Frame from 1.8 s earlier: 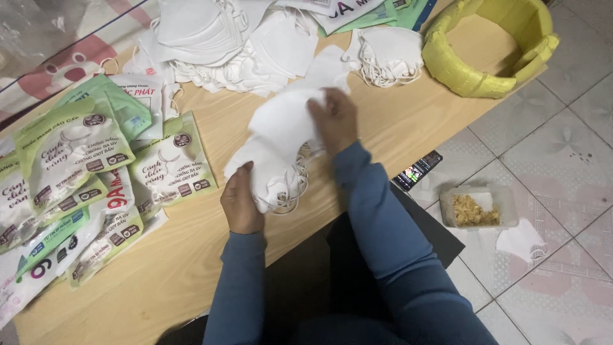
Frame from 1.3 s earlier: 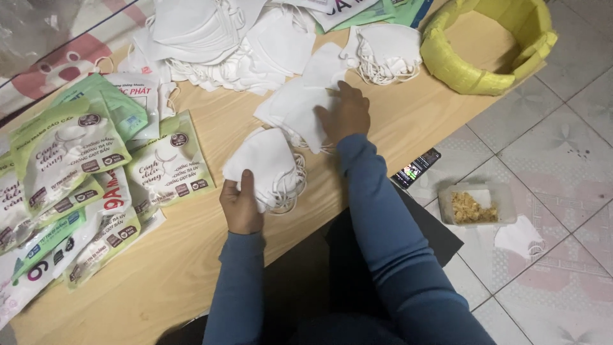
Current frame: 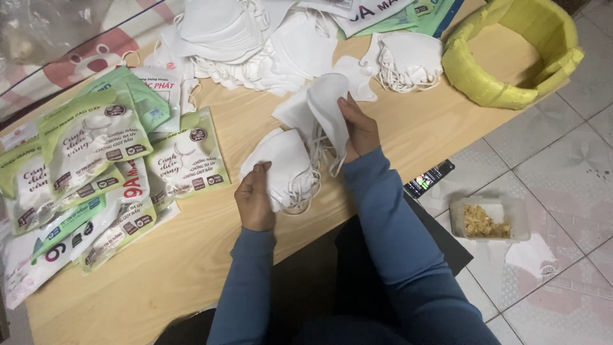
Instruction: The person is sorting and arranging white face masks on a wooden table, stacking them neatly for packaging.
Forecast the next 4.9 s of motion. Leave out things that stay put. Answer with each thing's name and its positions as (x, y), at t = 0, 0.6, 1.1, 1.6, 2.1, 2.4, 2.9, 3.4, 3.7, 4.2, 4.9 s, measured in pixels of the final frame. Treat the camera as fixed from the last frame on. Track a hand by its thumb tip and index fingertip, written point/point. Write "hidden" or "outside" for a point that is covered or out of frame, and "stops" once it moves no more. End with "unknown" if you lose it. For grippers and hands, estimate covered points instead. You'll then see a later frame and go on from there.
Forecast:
stack of white face masks: (281, 169) (282, 177) (287, 166) (290, 174) (264, 172) (215, 172) (210, 189) (220, 184) (227, 182) (210, 184) (223, 190)
left hand: (259, 165)/(269, 161) (265, 163)/(273, 162) (263, 170)/(260, 170) (255, 178)/(255, 177) (257, 171)/(196, 158) (195, 172)/(142, 146) (196, 183)/(190, 172) (200, 176)/(198, 166) (225, 178)/(218, 168) (197, 181)/(188, 170) (211, 188)/(180, 173)
right hand: (339, 104)/(332, 83) (301, 133)/(291, 113) (341, 120)/(340, 111) (295, 158)/(298, 136) (280, 140)/(282, 120) (292, 138)/(297, 114) (294, 134)/(294, 120) (255, 136)/(264, 124) (227, 161)/(236, 150) (279, 166)/(280, 132) (293, 137)/(295, 120)

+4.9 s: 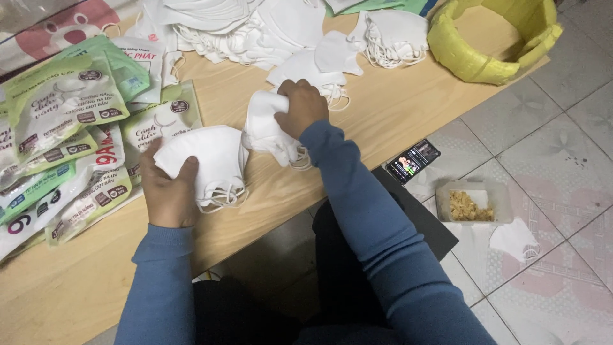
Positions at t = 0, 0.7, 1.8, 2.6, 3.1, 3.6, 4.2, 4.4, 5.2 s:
stack of white face masks: (206, 161) (205, 162) (208, 159) (213, 154) (219, 157) (223, 162) (218, 159) (221, 160) (215, 164)
left hand: (193, 158)/(160, 142) (186, 153)/(186, 146) (188, 156)/(143, 128) (186, 150)/(186, 151) (199, 155)/(196, 154) (182, 142)/(196, 138) (201, 152)/(194, 149) (202, 156)/(193, 148) (193, 160)/(190, 150)
right hand: (281, 112)/(283, 95) (276, 93)/(276, 81) (287, 116)/(288, 106) (246, 127)/(251, 109) (290, 119)/(294, 110) (238, 124)/(243, 118) (286, 125)/(295, 98) (289, 123)/(296, 99) (286, 81)/(294, 78)

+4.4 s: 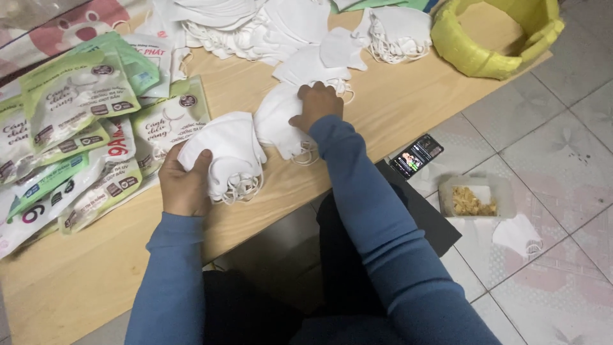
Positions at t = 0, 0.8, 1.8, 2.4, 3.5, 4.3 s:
stack of white face masks: (228, 153) (221, 158) (229, 153) (212, 152) (229, 152) (221, 150)
left hand: (209, 149)/(201, 142) (200, 153)/(198, 144) (201, 150)/(198, 139) (199, 149)/(194, 145) (199, 140)/(203, 135) (194, 151)/(185, 130)
right hand: (294, 119)/(301, 95) (292, 77)/(299, 73) (287, 97)/(286, 93) (226, 144)/(225, 137) (251, 139)/(242, 130) (285, 133)/(284, 127)

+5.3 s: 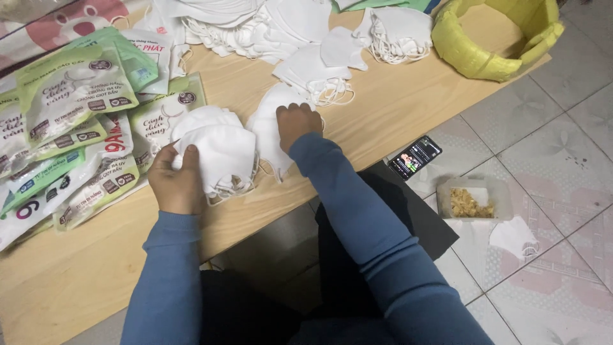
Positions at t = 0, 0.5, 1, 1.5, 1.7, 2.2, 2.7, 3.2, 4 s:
stack of white face masks: (218, 153) (218, 152) (234, 161) (210, 169) (209, 171) (214, 156) (213, 151) (211, 157) (207, 148)
left hand: (188, 149)/(187, 144) (188, 147)/(186, 142) (225, 143)/(219, 143) (194, 152)/(174, 139) (192, 155)/(183, 141) (180, 142)/(193, 142) (164, 125)/(190, 139) (155, 130)/(178, 130) (143, 141)/(177, 123)
right hand: (288, 132)/(286, 124) (282, 106)/(282, 100) (232, 146)/(232, 133) (223, 155)/(192, 133) (233, 153)/(191, 133) (225, 157)/(226, 139) (236, 158)/(231, 134) (243, 175)/(219, 117) (221, 162)/(222, 106)

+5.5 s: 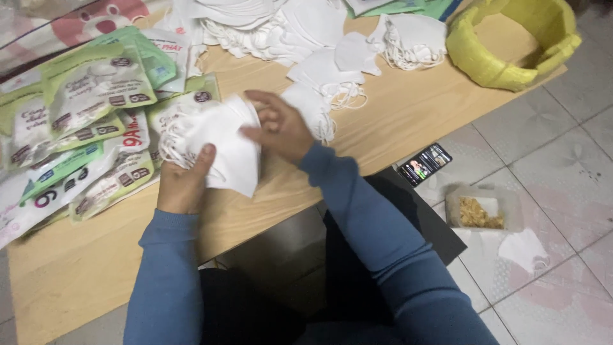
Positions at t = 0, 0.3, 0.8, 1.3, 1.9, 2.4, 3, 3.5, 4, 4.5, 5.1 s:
stack of white face masks: (216, 144) (198, 135) (207, 136) (205, 135) (211, 136) (210, 137) (214, 139) (218, 141) (218, 142) (221, 143) (228, 147)
left hand: (218, 140)/(201, 131) (188, 134)/(194, 121) (193, 134)/(205, 123) (190, 134)/(202, 121) (191, 136)/(203, 123) (192, 136)/(204, 123) (193, 137)/(204, 123) (200, 140)/(211, 125) (200, 139)/(210, 127) (201, 139)/(213, 125) (208, 141)/(212, 123)
right hand: (241, 129)/(247, 89) (251, 126)/(242, 108) (246, 143)/(236, 116) (250, 163)/(230, 118) (254, 136)/(248, 129) (247, 144)/(238, 107) (252, 125)/(243, 110) (255, 124)/(249, 114) (257, 123)/(249, 89) (256, 127)/(249, 112) (261, 119)/(254, 108)

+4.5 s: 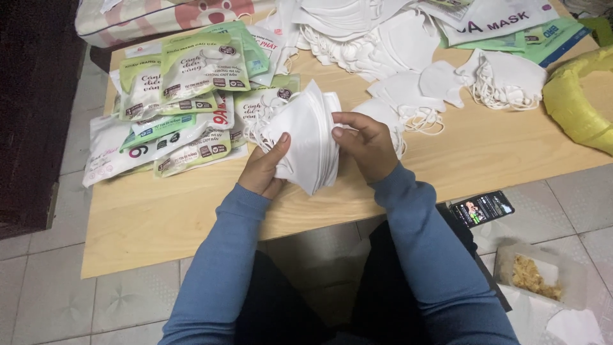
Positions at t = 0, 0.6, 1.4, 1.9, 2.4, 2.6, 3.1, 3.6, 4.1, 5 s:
stack of white face masks: (303, 139) (307, 143) (306, 144) (306, 144) (304, 143) (303, 142) (303, 142) (297, 142) (275, 125) (264, 118)
white 9A MASK plastic bag: (496, 22) (496, 22) (496, 22) (496, 22) (496, 22) (496, 22) (496, 22) (496, 22) (501, 12) (452, 48)
left hand: (290, 131)/(299, 121) (294, 135)/(298, 119) (292, 134)/(299, 121) (294, 134)/(300, 122) (291, 134)/(298, 121) (290, 132)/(297, 121) (293, 132)/(299, 120) (306, 152)/(287, 131) (288, 130)/(263, 122) (267, 124)/(244, 120)
right hand: (338, 131)/(334, 116) (344, 125)/(339, 114) (335, 131)/(332, 113) (328, 137)/(326, 117) (328, 138)/(324, 114) (328, 137)/(324, 111) (331, 135)/(327, 110) (325, 142)/(330, 115) (455, 67)/(453, 63) (381, 74)/(387, 64)

